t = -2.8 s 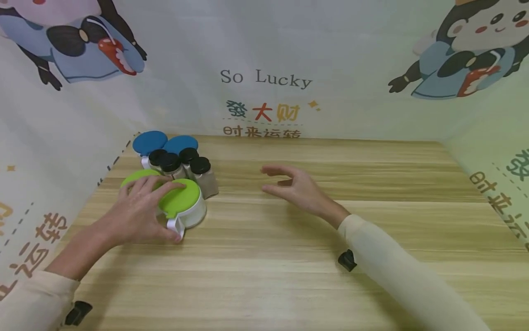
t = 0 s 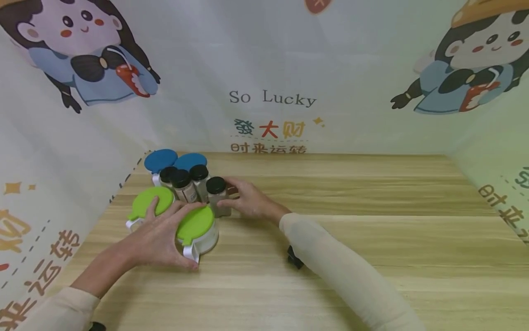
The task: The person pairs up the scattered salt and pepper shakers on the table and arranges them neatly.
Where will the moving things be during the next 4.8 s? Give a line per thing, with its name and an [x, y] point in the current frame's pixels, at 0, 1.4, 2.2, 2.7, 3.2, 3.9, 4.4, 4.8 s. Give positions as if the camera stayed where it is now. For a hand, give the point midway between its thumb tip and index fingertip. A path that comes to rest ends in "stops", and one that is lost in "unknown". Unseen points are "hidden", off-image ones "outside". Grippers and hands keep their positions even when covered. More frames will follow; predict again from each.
white seasoning pot with green lid: [198, 231] [213, 221] [246, 211] [273, 206] [303, 200] [337, 198] [360, 191] [371, 187]
black-capped shaker with brown spice: [219, 197] [253, 200] [290, 203] [309, 202] [333, 200] [372, 196] [397, 191] [401, 187]
left hand: [202, 228] [216, 219] [247, 210] [272, 205] [299, 200] [329, 197] [351, 193] [361, 189]
right hand: [214, 190] [247, 192] [281, 195] [300, 195] [323, 192] [359, 189] [383, 185] [385, 181]

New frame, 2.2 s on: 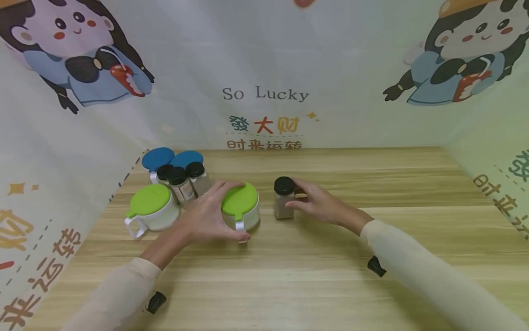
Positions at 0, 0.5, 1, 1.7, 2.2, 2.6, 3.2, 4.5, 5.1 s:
white seasoning pot with green lid: [241, 206] [266, 201] [295, 194] [330, 191] [352, 184] [364, 180] [372, 181] stops
black-capped shaker with brown spice: [284, 198] [303, 196] [327, 194] [366, 189] [391, 183] [395, 179] [396, 179] hidden [397, 181]
left hand: [243, 205] [267, 200] [294, 195] [324, 191] [345, 186] [356, 183] [363, 186] [310, 158] [230, 161]
right hand: [276, 190] [295, 190] [318, 187] [353, 183] [377, 178] [380, 174] [380, 176] [358, 141] [305, 149]

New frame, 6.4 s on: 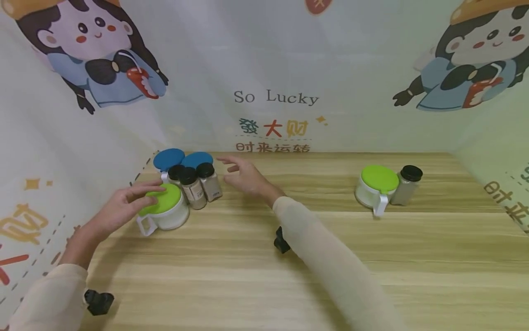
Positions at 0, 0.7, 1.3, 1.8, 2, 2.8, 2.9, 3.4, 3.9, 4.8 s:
white seasoning pot with green lid: [166, 207] [164, 209] [164, 211] [167, 211] [167, 211] [168, 211] [167, 212] [163, 208] [164, 211] [210, 211]
black-capped shaker with pale spice: [210, 182] [211, 183] [216, 183] [216, 184] [215, 184] [216, 183] [216, 184] [221, 183] [230, 179] [266, 179]
left hand: [164, 193] [163, 208] [164, 214] [165, 207] [166, 208] [170, 207] [170, 207] [166, 205] [166, 208] [209, 208]
right hand: [218, 166] [206, 176] [211, 177] [212, 178] [212, 179] [212, 177] [212, 176] [217, 175] [224, 173] [258, 173]

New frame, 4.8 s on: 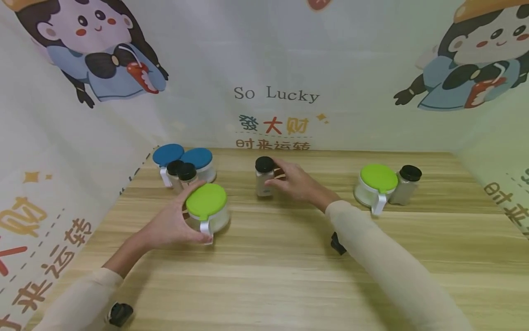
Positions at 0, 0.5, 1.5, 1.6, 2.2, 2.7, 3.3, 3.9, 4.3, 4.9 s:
white seasoning pot with green lid: [208, 208] [247, 192] [281, 176] [284, 177] stops
black-capped shaker with pale spice: [264, 177] [286, 176] [306, 176] stops
left hand: [207, 204] [244, 188] [274, 175] [277, 175] [280, 178] [277, 172] [270, 151] [243, 141] [212, 134] [162, 147]
right hand: [258, 171] [277, 171] [298, 169] [300, 169] [302, 172] [304, 169] [299, 148] [291, 158] [293, 163] [227, 168]

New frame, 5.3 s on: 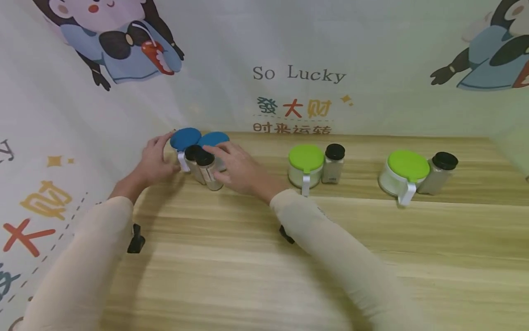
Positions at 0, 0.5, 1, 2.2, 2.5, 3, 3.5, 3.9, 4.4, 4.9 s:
white seasoning pot with blue lid: [186, 144] [185, 146] [178, 152] [169, 158] [158, 161] [156, 178] [167, 196] [200, 202] [239, 205] [259, 207]
black-capped round shaker with label: [209, 170] [210, 173] [217, 174] [224, 173] [226, 167] [234, 171] [248, 176] [254, 186] [268, 195] [287, 197]
left hand: [177, 150] [185, 156] [177, 155] [176, 156] [166, 158] [164, 174] [176, 191] [205, 199] [241, 204] [263, 206]
right hand: [207, 160] [202, 165] [206, 168] [216, 163] [218, 161] [226, 160] [240, 167] [246, 176] [260, 185] [280, 185]

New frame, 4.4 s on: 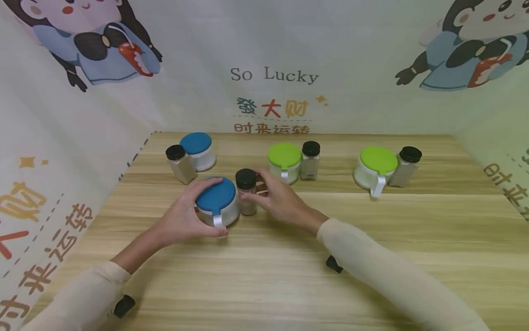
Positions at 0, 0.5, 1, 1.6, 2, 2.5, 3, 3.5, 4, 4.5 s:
white seasoning pot with blue lid: [217, 201] [237, 203] [265, 205] [315, 212] [351, 210] [389, 214] [402, 216] [404, 215] [402, 216] [398, 214]
black-capped round shaker with label: [247, 191] [265, 193] [294, 198] [346, 204] [383, 205] [422, 209] [436, 206] [439, 206] stops
left hand: [221, 202] [242, 203] [267, 205] [314, 213] [349, 212] [384, 215] [397, 217] [400, 215] [388, 215] [362, 196]
right hand: [239, 182] [259, 182] [284, 190] [332, 196] [367, 198] [403, 202] [417, 199] [420, 197] [430, 190] [376, 219]

